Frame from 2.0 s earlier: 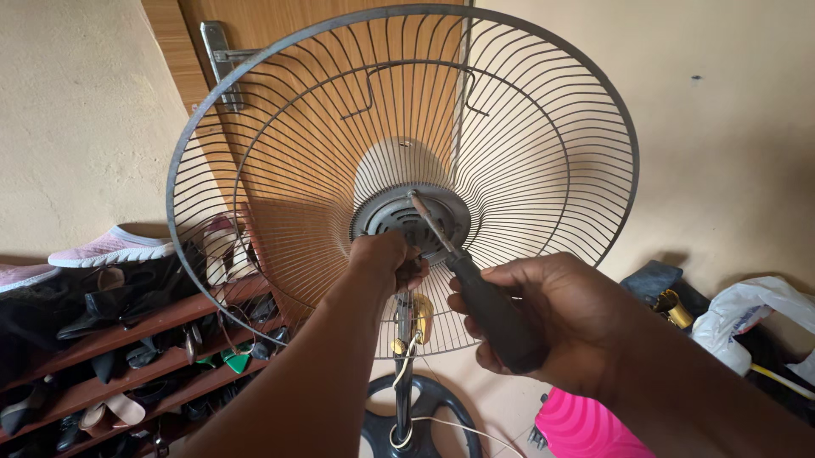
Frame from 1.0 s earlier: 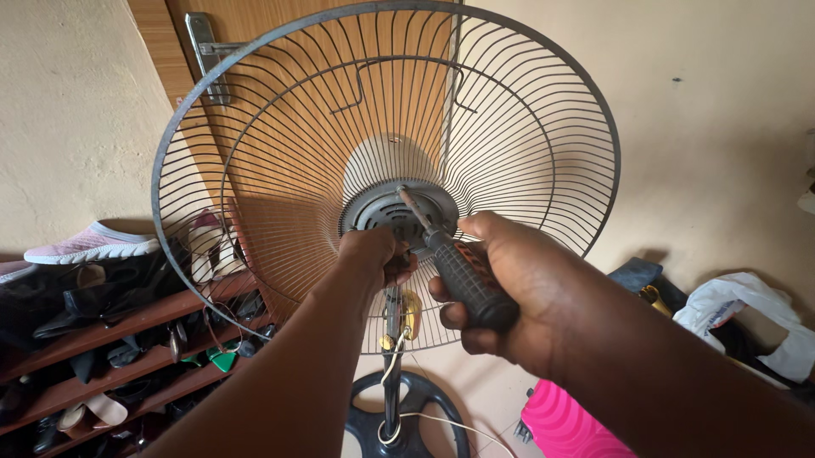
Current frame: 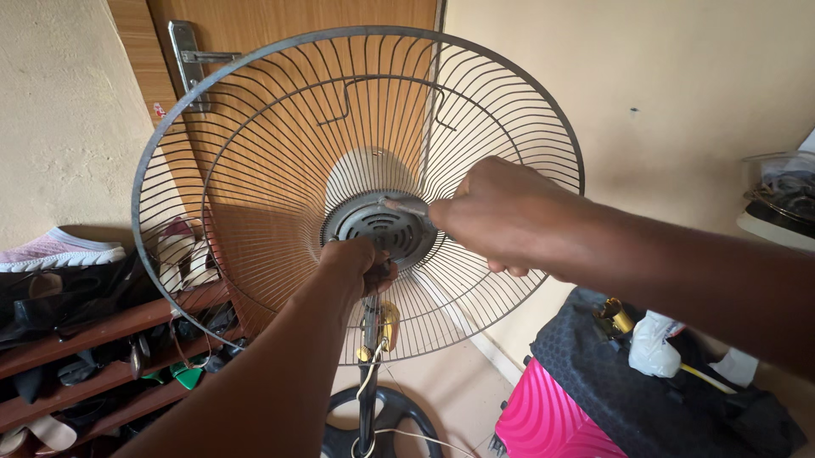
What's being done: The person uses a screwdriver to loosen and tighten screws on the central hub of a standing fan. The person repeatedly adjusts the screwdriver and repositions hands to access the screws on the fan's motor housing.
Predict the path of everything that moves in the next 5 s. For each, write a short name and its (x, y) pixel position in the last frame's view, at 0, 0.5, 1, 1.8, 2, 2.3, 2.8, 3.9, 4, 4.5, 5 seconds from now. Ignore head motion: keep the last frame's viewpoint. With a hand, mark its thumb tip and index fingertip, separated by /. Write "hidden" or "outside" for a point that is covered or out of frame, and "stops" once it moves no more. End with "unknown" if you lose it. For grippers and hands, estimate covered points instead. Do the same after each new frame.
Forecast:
black and red screwdriver: (430, 212) (433, 210) (446, 203) (523, 238) (502, 260) (469, 281) (462, 277) (450, 294) (447, 300) (443, 286) (440, 283)
left hand: (383, 252)/(383, 255) (384, 252)/(383, 255) (344, 189)/(343, 195) (359, 215)/(361, 224) (354, 210)/(368, 218) (352, 215)/(370, 209) (349, 208)/(370, 209) (369, 215)/(389, 220) (394, 219)/(401, 221) stops
right hand: (436, 209)/(475, 250) (447, 220)/(473, 235) (456, 207)/(480, 199) (535, 218)/(530, 228) (512, 228)/(479, 274) (469, 255)/(460, 274) (450, 254)/(450, 276) (442, 272)/(442, 288) (435, 291)/(438, 295) (430, 299)/(446, 283) (429, 298)/(446, 281)

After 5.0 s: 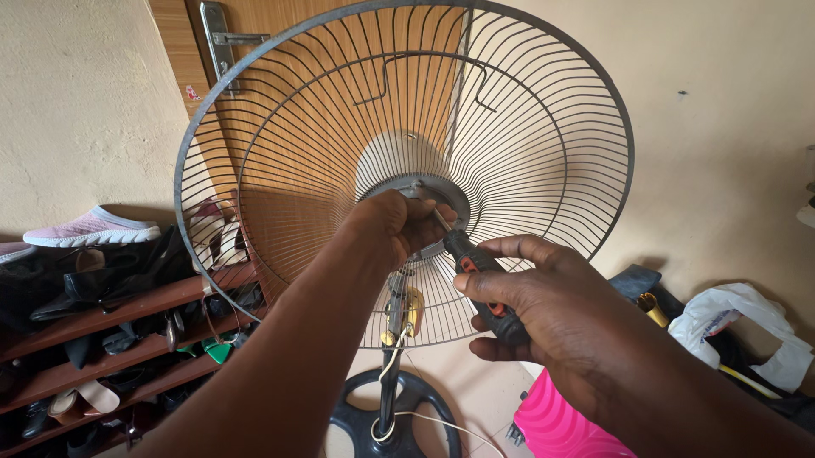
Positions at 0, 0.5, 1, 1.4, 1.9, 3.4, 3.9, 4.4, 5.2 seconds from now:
black and red screwdriver: (480, 270) (484, 285) (498, 256) (489, 257) (500, 263) (509, 227) (507, 217) (517, 239) (510, 242)
left hand: (426, 201)/(436, 205) (426, 200)/(436, 200) (418, 201)/(433, 196) (423, 196)/(443, 191) (450, 195)/(462, 204) (456, 191)/(467, 197) (456, 191)/(466, 199) (457, 197)/(459, 201) (458, 194)/(471, 204)
right hand: (469, 285)/(485, 268) (464, 259)/(465, 265) (507, 234)/(492, 258) (482, 261)/(492, 272) (481, 243)/(508, 233) (532, 184)/(528, 241) (508, 245)/(512, 210) (531, 178)/(521, 250) (507, 228)/(526, 228)

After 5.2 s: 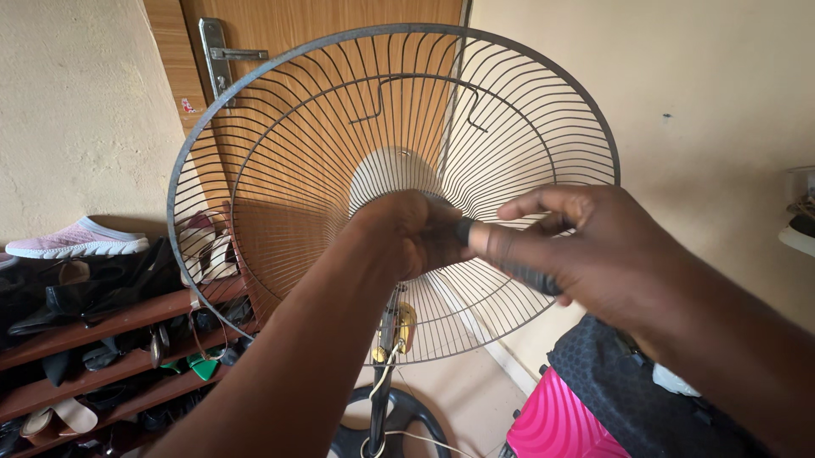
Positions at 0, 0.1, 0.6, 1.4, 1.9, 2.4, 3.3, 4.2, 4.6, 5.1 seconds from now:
black and red screwdriver: (499, 254) (508, 259) (507, 254) (508, 250) (496, 249) (507, 253) (501, 239) (505, 247) (498, 230) (511, 250)
left hand: (450, 208)/(462, 217) (446, 214)/(454, 216) (443, 213)/(454, 214) (446, 214)/(458, 218) (455, 211)/(466, 221) (446, 210)/(461, 218) (443, 207)/(456, 210) (455, 213)/(470, 219) (472, 198)/(480, 215) (475, 208)/(479, 225)
right hand: (496, 240)/(514, 241) (522, 192)/(525, 251) (505, 246)/(506, 265) (512, 226)/(503, 240) (495, 231)/(507, 256) (514, 226)/(499, 244) (517, 209)/(502, 229) (512, 230)/(509, 246) (500, 255)/(514, 222) (516, 228)/(503, 253)

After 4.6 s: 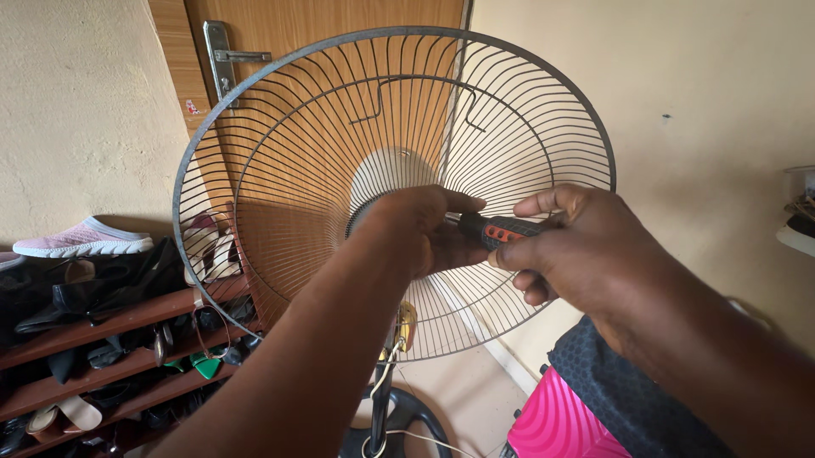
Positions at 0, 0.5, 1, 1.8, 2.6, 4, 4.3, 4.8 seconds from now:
black and red screwdriver: (498, 230) (511, 250) (504, 239) (502, 243) (513, 216) (509, 235) (510, 215) (495, 268)
left hand: (472, 199)/(480, 216) (475, 209)/(480, 226) (478, 204)/(483, 227) (486, 208)/(496, 228) (473, 199)/(483, 213) (469, 198)/(479, 223) (472, 198)/(487, 216) (457, 216)/(477, 231)
right hand: (500, 255)/(514, 222) (516, 228)/(503, 253) (499, 274)/(518, 230) (488, 266)/(512, 242) (502, 230)/(527, 243) (505, 225)/(515, 252) (489, 222)/(512, 223) (503, 250)/(493, 282)

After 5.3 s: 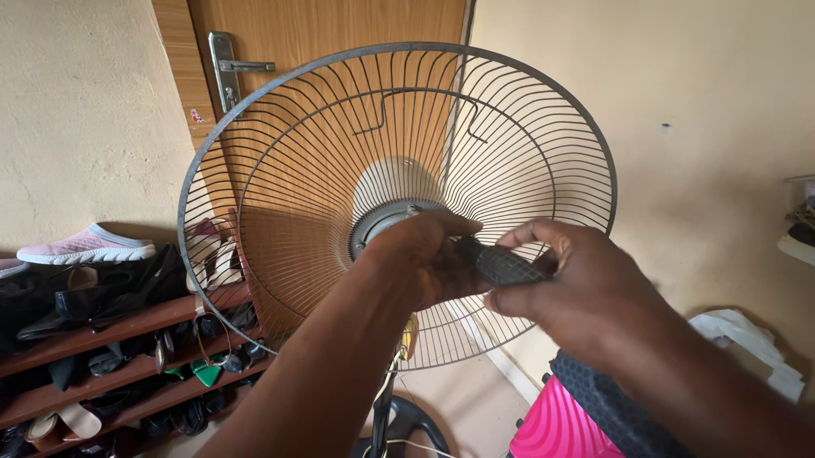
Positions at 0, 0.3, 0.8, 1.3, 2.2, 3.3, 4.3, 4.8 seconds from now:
black and red screwdriver: (502, 266) (509, 267) (505, 256) (511, 267) (513, 255) (514, 238) (498, 304) (497, 287)
left hand: (472, 222)/(479, 244) (468, 219)/(483, 234) (487, 212)/(493, 239) (479, 221)/(493, 237) (479, 214)/(492, 230) (491, 212)/(494, 228) (391, 221)/(409, 231) (396, 204)/(413, 209)
right hand: (495, 304)/(510, 263) (499, 235)/(511, 269) (511, 261)/(526, 277) (530, 222)/(520, 266) (532, 221)/(523, 274) (506, 248)/(521, 241) (508, 298)/(490, 304) (497, 277)/(482, 290)

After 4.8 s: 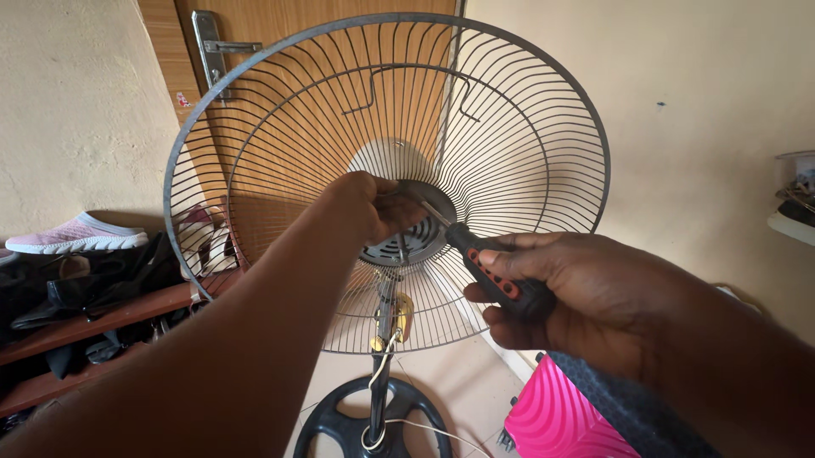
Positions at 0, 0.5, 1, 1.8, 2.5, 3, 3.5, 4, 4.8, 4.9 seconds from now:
black and red screwdriver: (490, 265) (486, 265) (487, 263) (483, 266) (479, 260) (480, 250) (485, 238) (490, 254) (490, 248) (493, 245)
left hand: (389, 186)/(407, 191) (380, 190)/(402, 193) (385, 192)/(403, 194) (386, 199)/(401, 199) (389, 210)/(409, 200) (392, 209)/(406, 202) (391, 193)/(408, 196) stops
right hand: (489, 254)/(475, 268) (492, 262)/(477, 276) (485, 257)/(475, 272) (484, 262)/(471, 280) (479, 258)/(471, 275) (485, 246)/(493, 270) (492, 245)/(497, 259) (493, 239)/(495, 263) (502, 228)/(496, 251) (501, 230)/(504, 253)

